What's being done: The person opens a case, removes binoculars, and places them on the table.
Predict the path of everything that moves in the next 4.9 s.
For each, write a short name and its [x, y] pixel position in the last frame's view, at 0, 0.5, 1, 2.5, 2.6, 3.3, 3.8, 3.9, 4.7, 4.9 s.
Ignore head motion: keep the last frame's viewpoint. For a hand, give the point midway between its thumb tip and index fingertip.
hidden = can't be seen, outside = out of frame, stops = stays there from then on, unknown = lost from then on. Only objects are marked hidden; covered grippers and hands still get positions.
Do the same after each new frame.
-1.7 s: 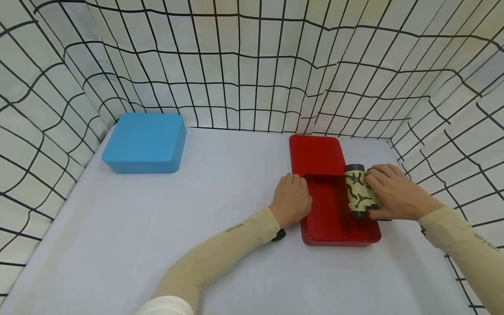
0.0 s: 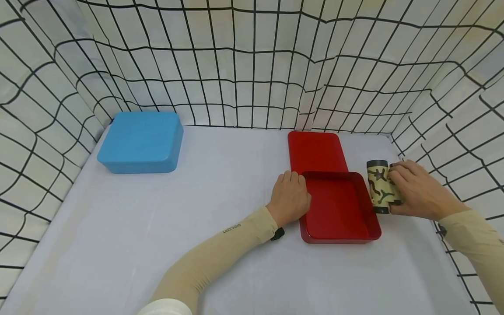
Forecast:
camouflage binoculars: [389, 186] [395, 186] [395, 190] [386, 201] stops
left hand: [291, 192] [291, 192] [291, 192] [290, 192] [290, 192] [290, 192] [290, 192] [290, 192] [282, 182] [273, 178]
right hand: [378, 192] [383, 192] [384, 195] [374, 206] [373, 206] [371, 208] [372, 208] [372, 207] [378, 202] [379, 194]

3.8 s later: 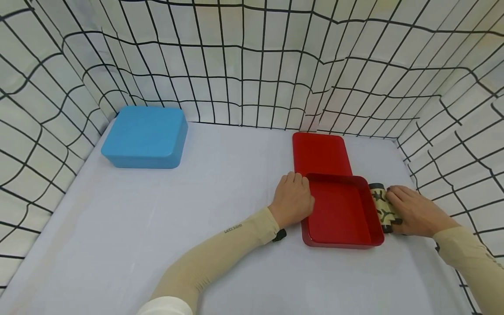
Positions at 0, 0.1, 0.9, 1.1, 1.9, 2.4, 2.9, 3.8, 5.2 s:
left hand: [294, 194] [294, 194] [286, 183] [277, 179] [231, 165] [195, 154] [168, 147] [132, 139] [107, 127]
right hand: [376, 212] [376, 212] [382, 207] [384, 199] [347, 165] [313, 151] [284, 140] [254, 131] [201, 132]

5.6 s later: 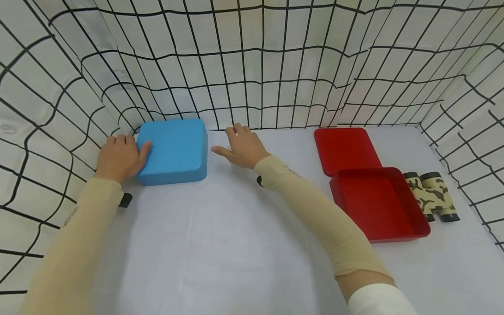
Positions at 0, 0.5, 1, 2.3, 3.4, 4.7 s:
blue box with lid: [172, 151] [172, 151] [171, 151] [173, 152] [178, 158] [184, 166]
left hand: [130, 144] [132, 145] [133, 144] [135, 149] [139, 154] [145, 162]
right hand: [212, 142] [200, 144] [192, 152] [189, 158] [194, 164] [200, 170]

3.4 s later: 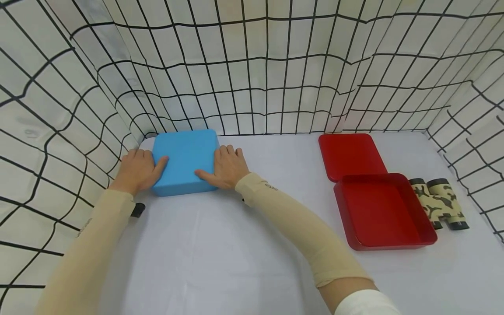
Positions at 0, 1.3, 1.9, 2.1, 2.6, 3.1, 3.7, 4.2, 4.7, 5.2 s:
blue box with lid: [185, 161] [190, 168] [194, 170] [195, 172] [197, 174] [200, 177] [202, 179] [203, 182] [207, 185] [212, 188]
left hand: [148, 157] [154, 165] [158, 170] [159, 172] [161, 173] [163, 176] [165, 180] [167, 182] [170, 184] [174, 188]
right hand: [200, 168] [206, 173] [210, 176] [212, 178] [213, 180] [216, 184] [218, 187] [220, 190] [223, 194] [228, 199]

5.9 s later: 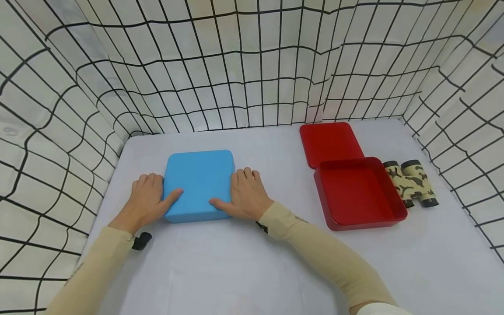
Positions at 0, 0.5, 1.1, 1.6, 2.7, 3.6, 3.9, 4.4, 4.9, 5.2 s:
blue box with lid: [199, 185] [203, 187] [206, 192] [209, 194] [213, 202] [216, 205] stops
left hand: [163, 186] [166, 189] [169, 193] [172, 197] [176, 205] [179, 209] [178, 208] [177, 193] [174, 186] [174, 191]
right hand: [216, 195] [220, 199] [224, 203] [227, 207] [233, 215] [237, 220] [237, 219] [239, 213] [241, 204] [242, 202]

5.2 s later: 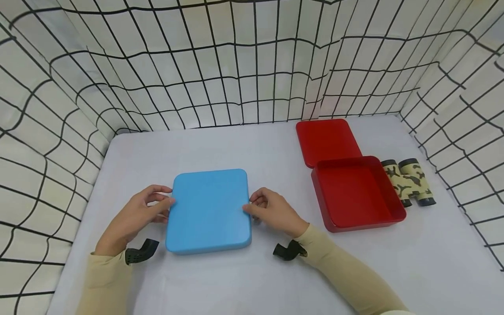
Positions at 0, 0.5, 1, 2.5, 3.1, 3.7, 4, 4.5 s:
left hand: [165, 194] [166, 199] [166, 201] [166, 204] [165, 204] stops

